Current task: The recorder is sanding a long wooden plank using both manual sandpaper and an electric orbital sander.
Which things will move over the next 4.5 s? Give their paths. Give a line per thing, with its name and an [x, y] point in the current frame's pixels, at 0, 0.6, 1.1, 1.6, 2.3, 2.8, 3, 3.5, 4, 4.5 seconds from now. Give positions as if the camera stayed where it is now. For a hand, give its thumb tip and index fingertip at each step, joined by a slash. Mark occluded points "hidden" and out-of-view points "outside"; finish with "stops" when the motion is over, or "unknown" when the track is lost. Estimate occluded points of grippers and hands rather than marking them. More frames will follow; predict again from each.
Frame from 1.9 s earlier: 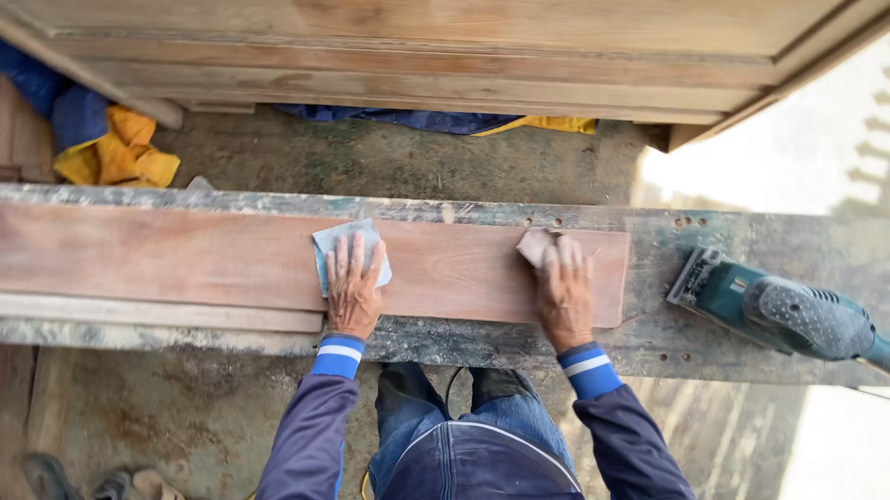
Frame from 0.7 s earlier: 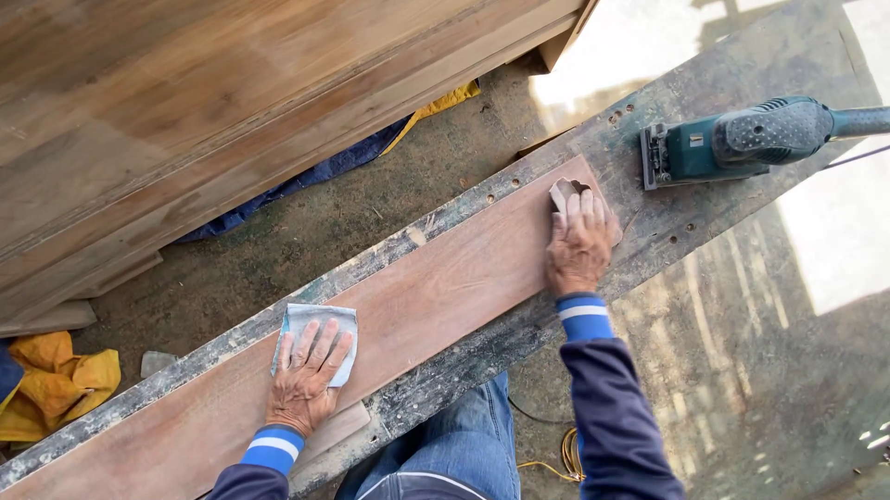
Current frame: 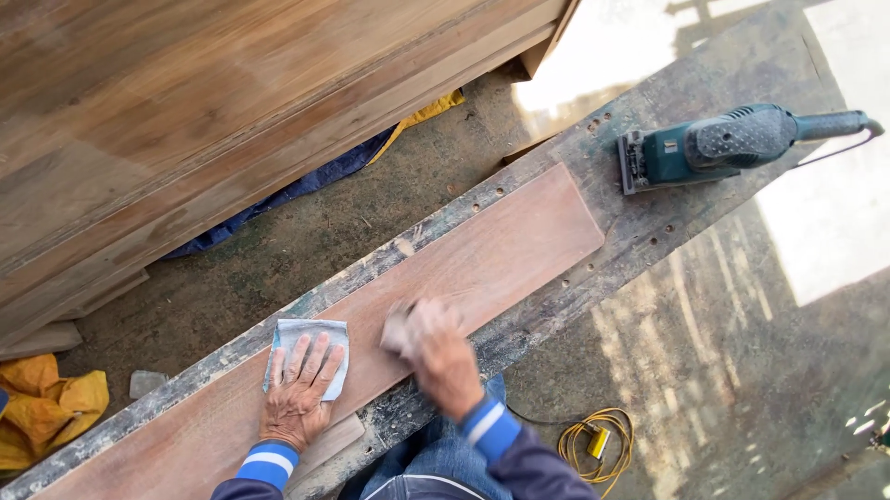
brown folded sandpaper piece: [407, 328] [440, 334] [400, 322] [396, 309] [476, 262] [483, 267] [544, 222] [573, 235] [557, 206] [544, 195]
right hand: [413, 346]/[411, 322] [438, 349]/[447, 321] [401, 338]/[404, 305] [406, 329]/[402, 303] [480, 275]/[476, 259] [488, 281]/[490, 265] [536, 234]/[541, 224] [557, 254]/[570, 230] [540, 228]/[556, 204] [541, 214]/[551, 189]

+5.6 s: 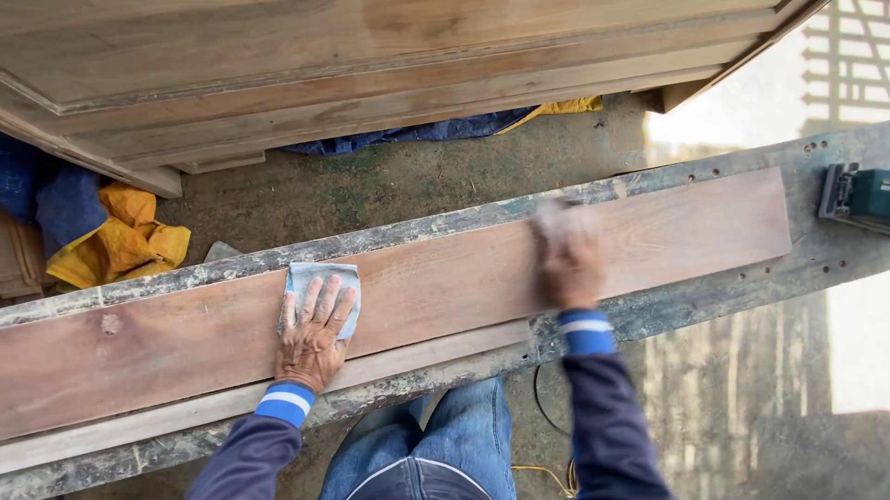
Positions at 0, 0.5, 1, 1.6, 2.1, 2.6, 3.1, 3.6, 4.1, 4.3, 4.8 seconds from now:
light blue folded sandpaper sheet: [321, 300] [311, 296] [308, 300] [424, 269] [406, 280] [410, 285] [405, 282] [399, 272] [271, 283] [262, 283] [254, 291]
brown folded sandpaper piece: [558, 222] [526, 257] [481, 309] [597, 277] [582, 270] [734, 208] [702, 214] [550, 247] [365, 277] [505, 246] [408, 244]
left hand: [351, 331]/[353, 289] [341, 326]/[344, 286] [337, 330]/[340, 293] [430, 309]/[455, 272] [412, 317]/[437, 285] [413, 320]/[441, 288] [413, 318]/[438, 283] [404, 310]/[429, 276] [294, 312]/[301, 278] [287, 314]/[295, 277] [269, 326]/[291, 282]
right hand: [547, 231]/[555, 214] [514, 272]/[535, 245] [477, 327]/[491, 297] [589, 291]/[608, 269] [574, 285]/[587, 262] [721, 219]/[741, 204] [688, 224]/[711, 208] [544, 263]/[564, 237] [360, 291]/[373, 258] [494, 255]/[516, 235] [402, 262]/[416, 230]

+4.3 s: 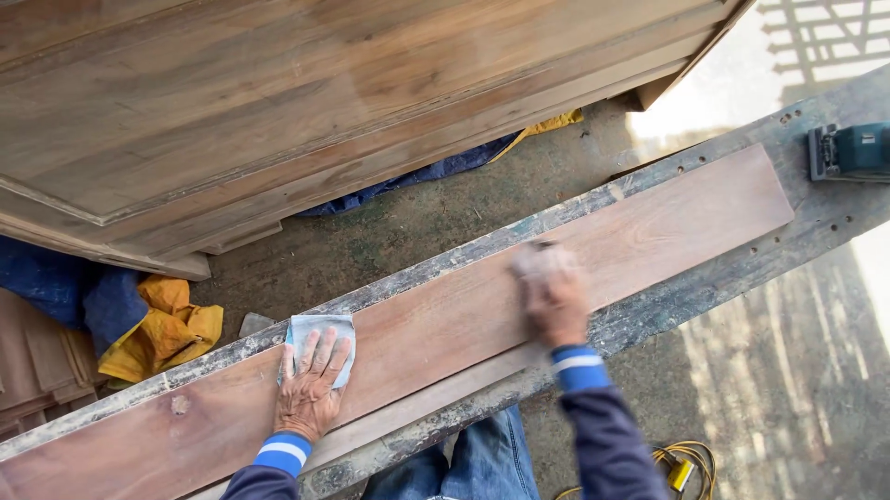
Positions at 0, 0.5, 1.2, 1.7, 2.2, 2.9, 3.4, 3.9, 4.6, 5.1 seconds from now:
light blue folded sandpaper sheet: [318, 351] [312, 360] [318, 358] [313, 355] [318, 350] [461, 319] [458, 314] [460, 305] [472, 279] [236, 349]
brown folded sandpaper piece: [537, 264] [447, 284] [569, 268] [537, 320] [532, 322] [744, 236] [728, 239] [743, 198] [747, 180] [384, 304]
left hand: [347, 376]/[348, 339] [332, 391]/[344, 344] [341, 385]/[346, 347] [339, 384]/[344, 347] [346, 376]/[347, 343] [487, 346]/[485, 311] [481, 341]/[482, 308] [482, 332]/[483, 298] [496, 304]/[494, 266] [283, 334]/[238, 319]
right hand: [529, 274]/[545, 251] [445, 302]/[451, 269] [559, 281]/[577, 258] [527, 335]/[542, 307] [530, 342]/[539, 315] [738, 243]/[741, 231] [722, 249]/[734, 230] [735, 205]/[751, 189] [738, 197]/[749, 180] [399, 318]/[376, 294]

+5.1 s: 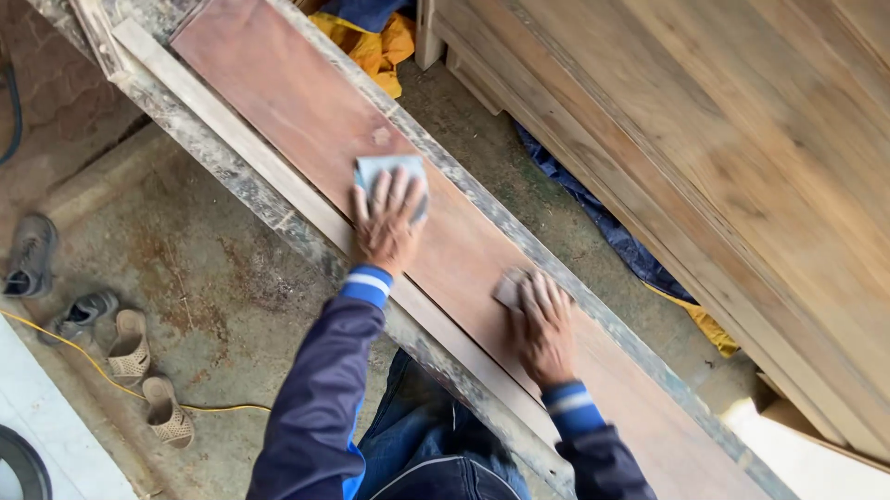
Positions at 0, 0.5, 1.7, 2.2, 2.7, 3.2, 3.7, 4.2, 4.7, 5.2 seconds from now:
light blue folded sandpaper sheet: [391, 190] [315, 98] [402, 175] [360, 185] [367, 219] [363, 210] [354, 218] [358, 211] [363, 205] [365, 206]
brown folded sandpaper piece: [520, 290] [543, 296] [563, 328] [643, 399] [434, 210] [448, 251] [573, 352] [583, 331] [469, 244] [408, 255]
left hand: [422, 219]/[419, 177] [361, 132]/[342, 78] [426, 209]/[430, 169] [344, 213]/[381, 203] [347, 236]/[379, 246] [336, 239]/[377, 237] [325, 240]/[367, 245] [336, 240]/[373, 238] [343, 230]/[377, 233] [345, 232]/[380, 232]
right hand: [515, 310]/[525, 278] [533, 318]/[547, 286] [548, 340]/[575, 322] [627, 392]/[647, 389] [431, 225]/[453, 207] [430, 265]/[461, 249] [557, 352]/[578, 353] [572, 332]/[597, 331] [461, 251]/[486, 242] [393, 266]/[419, 254]

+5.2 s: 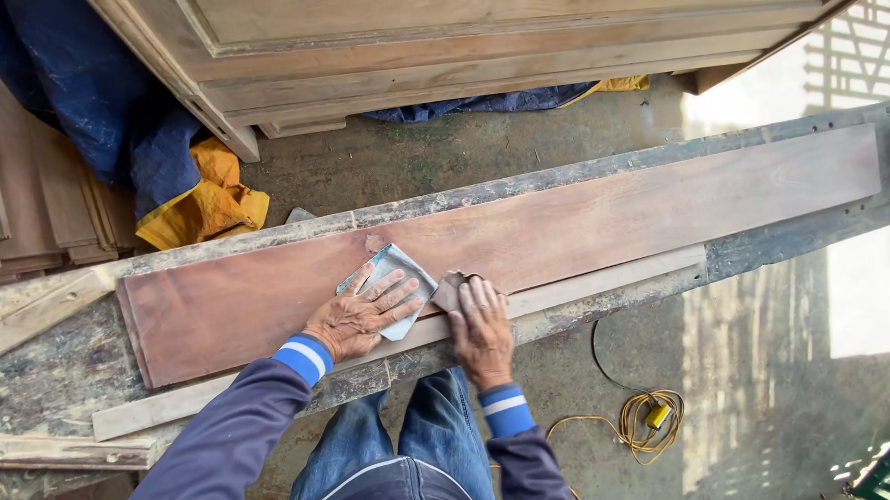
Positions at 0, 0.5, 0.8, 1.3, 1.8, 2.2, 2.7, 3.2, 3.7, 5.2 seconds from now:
light blue folded sandpaper sheet: [388, 290] [387, 294] [392, 302] [385, 301] [403, 288] [410, 292] [396, 284] [407, 286] [226, 281] [224, 286]
brown folded sandpaper piece: [456, 293] [499, 233] [613, 200] [493, 270] [514, 237] [672, 201] [687, 225] [527, 283] [304, 302] [533, 229]
left hand: [395, 325]/[420, 298] [390, 324]/[419, 302] [392, 330]/[424, 312] [402, 343]/[421, 305] [406, 328]/[439, 288] [425, 331]/[446, 292] [405, 328]/[435, 285] [409, 331]/[436, 293] [248, 319]/[263, 282] [242, 328]/[268, 284]
right hand: [454, 312]/[463, 284] [491, 251]/[503, 222] [604, 212]/[620, 189] [498, 285]/[502, 252] [512, 255]/[521, 225] [650, 208]/[670, 189] [676, 234]/[688, 220] [522, 299]/[535, 275] [301, 325]/[304, 291] [520, 239]/[526, 233]

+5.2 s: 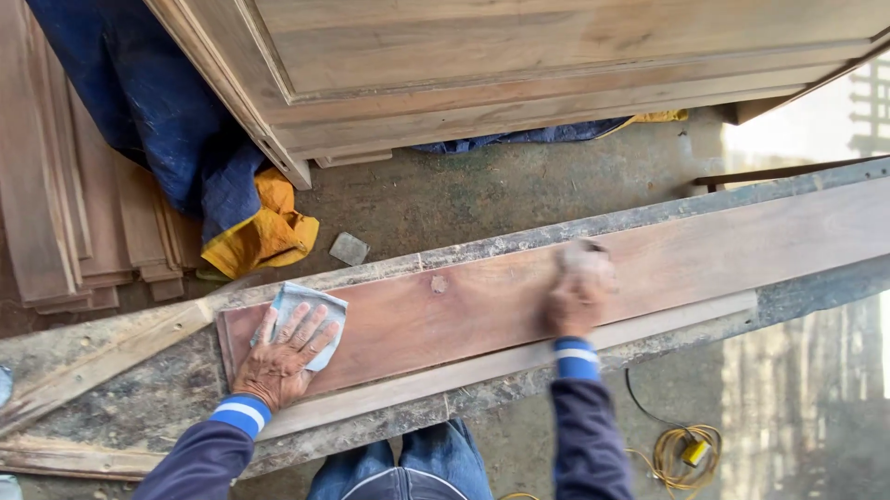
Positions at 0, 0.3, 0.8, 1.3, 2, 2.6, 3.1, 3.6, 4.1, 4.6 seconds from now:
light blue folded sandpaper sheet: [300, 325] [303, 323] [302, 319] [293, 316] [295, 319] [293, 320] [399, 304] [418, 307] stops
brown folded sandpaper piece: [583, 261] [427, 280] [391, 320] [425, 303] [371, 340] [387, 322] [473, 316] [505, 298] [576, 257] [636, 254]
left hand: [317, 363]/[339, 321] [321, 360]/[338, 322] [318, 357]/[338, 318] [309, 354]/[327, 315] [310, 361]/[333, 315] [310, 361]/[328, 316] [403, 346]/[430, 308] [428, 345]/[451, 310] stops
right hand: [570, 271]/[575, 265] [431, 296]/[431, 267] [389, 339]/[393, 309] [419, 324]/[433, 296] [368, 360]/[372, 329] [391, 332]/[406, 304] [477, 327]/[489, 306] [492, 314]/[506, 290] [563, 261]/[577, 245] [622, 254]/[641, 245]

